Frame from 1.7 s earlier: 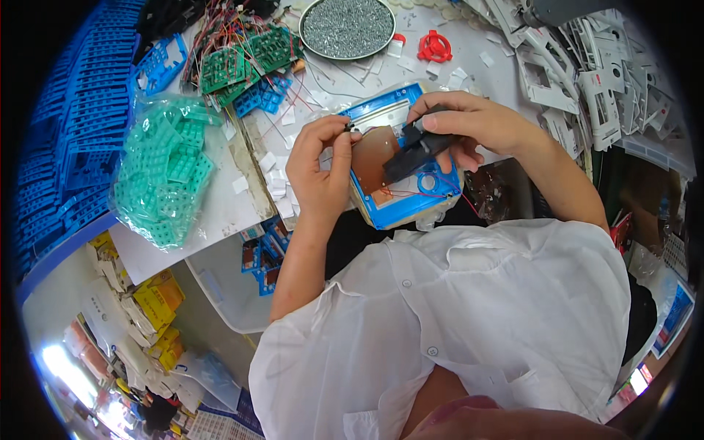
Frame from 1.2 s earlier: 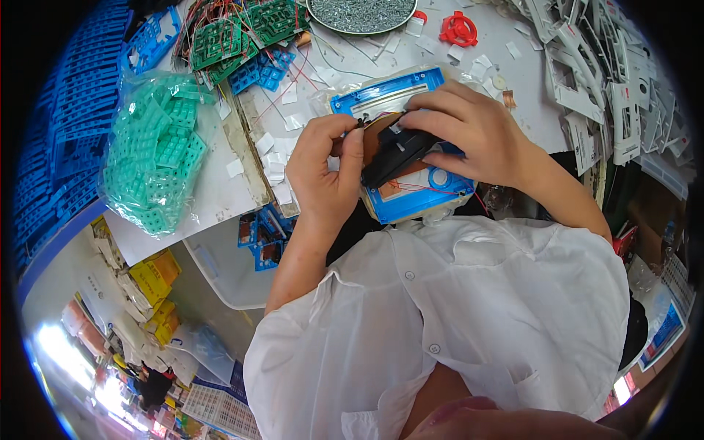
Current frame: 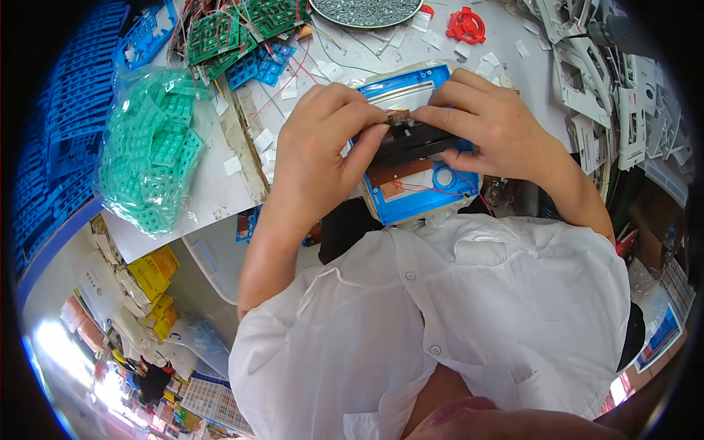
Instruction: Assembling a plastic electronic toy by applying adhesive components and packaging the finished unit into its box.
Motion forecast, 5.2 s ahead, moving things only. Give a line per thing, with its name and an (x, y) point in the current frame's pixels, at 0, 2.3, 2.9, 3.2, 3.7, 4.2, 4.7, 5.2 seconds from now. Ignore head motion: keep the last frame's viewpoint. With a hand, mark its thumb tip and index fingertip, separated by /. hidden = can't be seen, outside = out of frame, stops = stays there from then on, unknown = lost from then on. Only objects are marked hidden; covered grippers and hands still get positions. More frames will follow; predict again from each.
black plastic roller housing: (416, 142) (420, 168) (416, 170) (413, 169) (416, 165) (413, 171) (409, 175) (419, 169)
small black wired switch: (389, 119) hidden (401, 157) (397, 156) (406, 149) stops
left hand: (375, 126)/(376, 116) (392, 141)/(385, 143) (368, 153)/(371, 144) (365, 151)/(369, 143) (376, 146)/(379, 141) (379, 152)/(373, 147) stops
right hand: (450, 145)/(422, 112) (449, 173)/(418, 135) (448, 177)/(416, 137) (447, 170)/(415, 137) (442, 161)/(413, 128) (443, 172)/(407, 146) (445, 168)/(412, 157) (448, 171)/(414, 137)

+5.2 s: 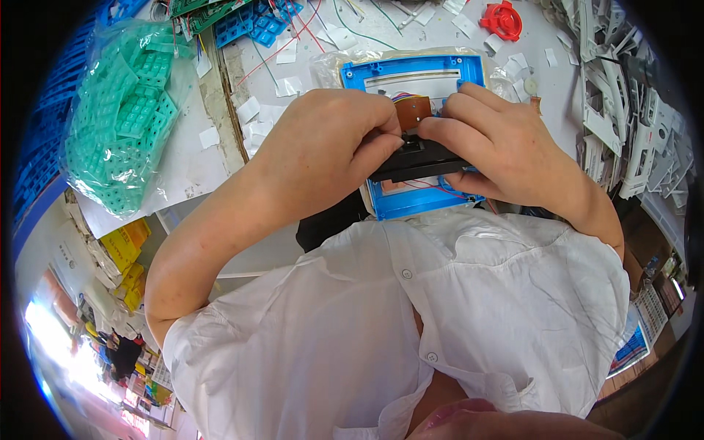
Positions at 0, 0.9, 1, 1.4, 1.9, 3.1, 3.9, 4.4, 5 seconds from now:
black plastic roller housing: (420, 159) (414, 164) (413, 165) (413, 163) (425, 162) (414, 149) (409, 139) (426, 136) (425, 130)
small black wired switch: (409, 141) hidden hidden hidden hidden (409, 130) (400, 122) hidden hidden
gray electric screwdriver: hidden hidden hidden hidden hidden hidden hidden (676, 250) (659, 261)
left hand: (386, 138)/(379, 135) (386, 135)/(374, 138) (386, 136)/(373, 138) (388, 129)/(376, 129) (397, 135)/(389, 132) (385, 170)/(387, 109) outside (411, 143)/(412, 135) (423, 156)/(411, 128)
right hand: (458, 171)/(432, 130) (447, 167)/(420, 148) (449, 166)/(422, 149) (449, 163)/(417, 145) (453, 173)/(417, 134) (450, 158)/(433, 120) unknown

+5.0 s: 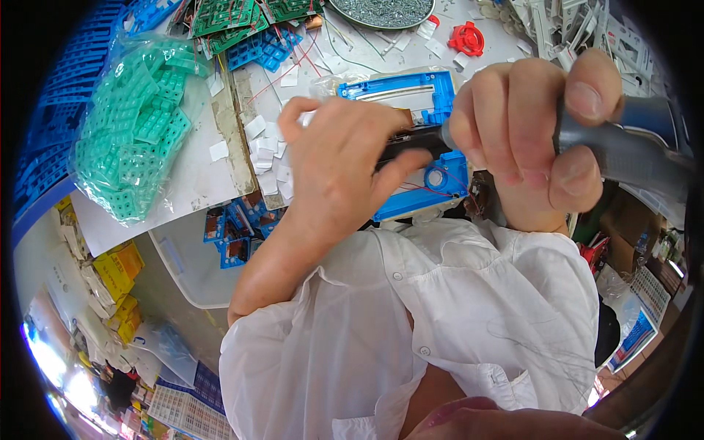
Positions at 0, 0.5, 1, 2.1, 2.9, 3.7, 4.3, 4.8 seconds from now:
black plastic roller housing: (409, 145) (404, 154) (403, 155) (395, 102) (397, 94) (401, 94) (429, 88) (429, 88)
gray electric screwdriver: (588, 137) (559, 130) (550, 156) (611, 40) (611, 40) (611, 40) (586, 36) (604, 99)
left hand: (409, 157)/(398, 130) (396, 176)/(380, 143) (395, 177)/(382, 143) (390, 123)/(366, 100) (382, 142)/(380, 101) (379, 140)/(385, 98) outside (427, 108)/(413, 109)
right hand: (575, 208)/(576, 109) (475, 172)/(465, 98) (428, 176)/(444, 126) (437, 129)/(415, 95) (431, 106)/(418, 81) (482, 90)/(465, 58) unknown

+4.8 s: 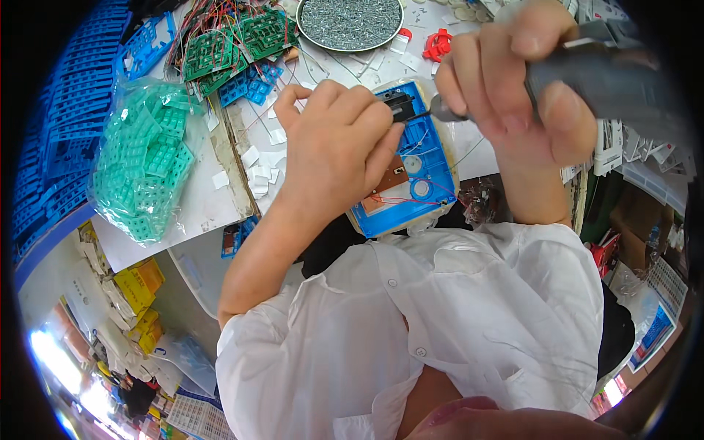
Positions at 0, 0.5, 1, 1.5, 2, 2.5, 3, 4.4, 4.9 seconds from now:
black plastic roller housing: (396, 108) (396, 108) (390, 108) (392, 107) (214, 274) hidden hidden hidden hidden
blue toy panel with brown circuit board: (394, 161) (394, 161) (394, 161) (391, 164) (247, 293) (243, 259) hidden hidden hidden
gray electric screwdriver: (572, 86) (570, 116) (534, 47) (500, 18) outside stops
blue plastic wheel knob: hidden hidden hidden hidden hidden hidden outside (408, 163) (402, 165)
left hand: (394, 127)/(379, 131) (393, 141)/(390, 133) (387, 130)/(378, 114) (387, 131)/(383, 103) (221, 287)/(204, 257) (241, 283)/(229, 282) (264, 223)/(254, 205) (386, 235)/(402, 184) (383, 233)/(398, 185)
right hand: (575, 126)/(532, 36) (560, 173)/(525, 74) (422, 54)/(431, 30) (399, 58)/(388, 19) (460, 7)/outside outside outside (426, 172)/(415, 133) (459, 54)/(461, 32)

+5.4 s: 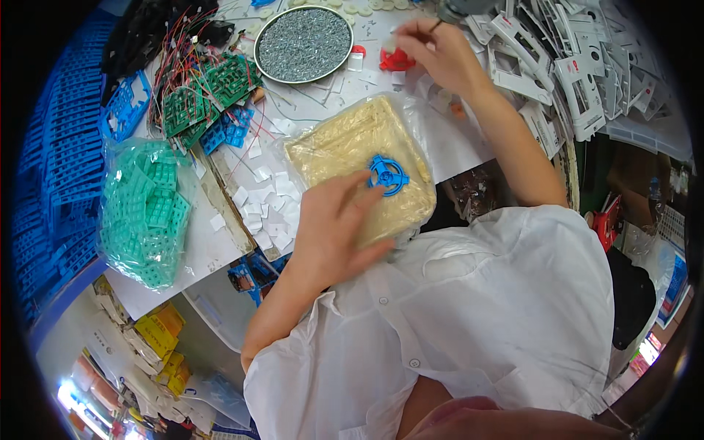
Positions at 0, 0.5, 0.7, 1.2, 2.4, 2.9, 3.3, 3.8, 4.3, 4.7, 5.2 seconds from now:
small white plastic disc: (391, 45) (367, 154) (370, 169) (365, 207) hidden hidden hidden hidden hidden hidden hidden
blue plastic frame with keypad grid: (127, 106) (127, 106) (127, 106) (127, 106) (127, 106) (100, 111) (143, 128) (222, 137) (326, 151) (253, 184) (275, 205)
white printed toy faceplate: hidden hidden hidden hidden (523, 6) (545, 72) (589, 105) (468, 145) (365, 122) (295, 180) (300, 205)
left hand: (380, 232)/(375, 189) (369, 164)/(364, 164) (367, 180)/(362, 178) (345, 201)/(334, 185) (157, 128)/(154, 123) (90, 117)/(83, 114) (103, 177)/(111, 160) (208, 209)/(190, 184) (319, 236)/(309, 215) (222, 234)/(237, 166) (264, 262)/(270, 194)
right hand: (398, 44)/(393, 36) (376, 157)/(371, 147) (378, 171)/(366, 154) (425, 155)/(417, 146) outside (596, 60)/(590, 60) (641, 140)/(626, 133) (561, 177)/(504, 56) (410, 194)/(346, 78) (334, 265)/(260, 236) (342, 238)/(311, 211)

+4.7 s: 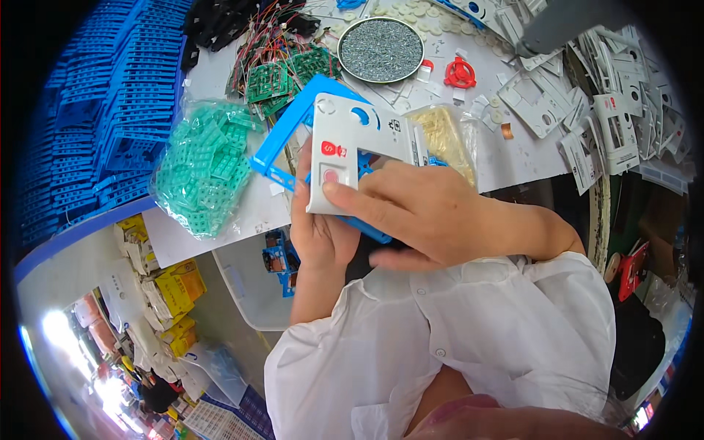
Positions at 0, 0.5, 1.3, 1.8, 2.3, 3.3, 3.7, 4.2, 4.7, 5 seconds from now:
blue plastic frame with keypad grid: (324, 154) (339, 178) (374, 172) (374, 173) (374, 183) (366, 189) (359, 151) (381, 134) (400, 108) (406, 178)
white printed toy faceplate: (365, 154) (361, 182) (369, 205) (364, 201) (366, 210) (363, 204) (361, 163) (381, 144) (401, 116) (389, 142)
left hand: (291, 185)/(314, 136) (321, 220)/(334, 170) (310, 203)/(323, 171) (302, 198)/(317, 171) (311, 212)/(317, 186) (304, 211)/(302, 184) (297, 165)/(299, 137) (312, 143)/(323, 118) (301, 159)/(348, 140) (361, 177)/(332, 124)
right hand: (383, 234)/(333, 183) (395, 210)/(377, 176) (401, 218)/(411, 163) (405, 213)/(400, 136) (407, 217)/(396, 144) (407, 212)/(390, 149) (419, 195)/(400, 134) (448, 181)/(432, 120) (479, 159)/(472, 94) (466, 148)/(468, 90)

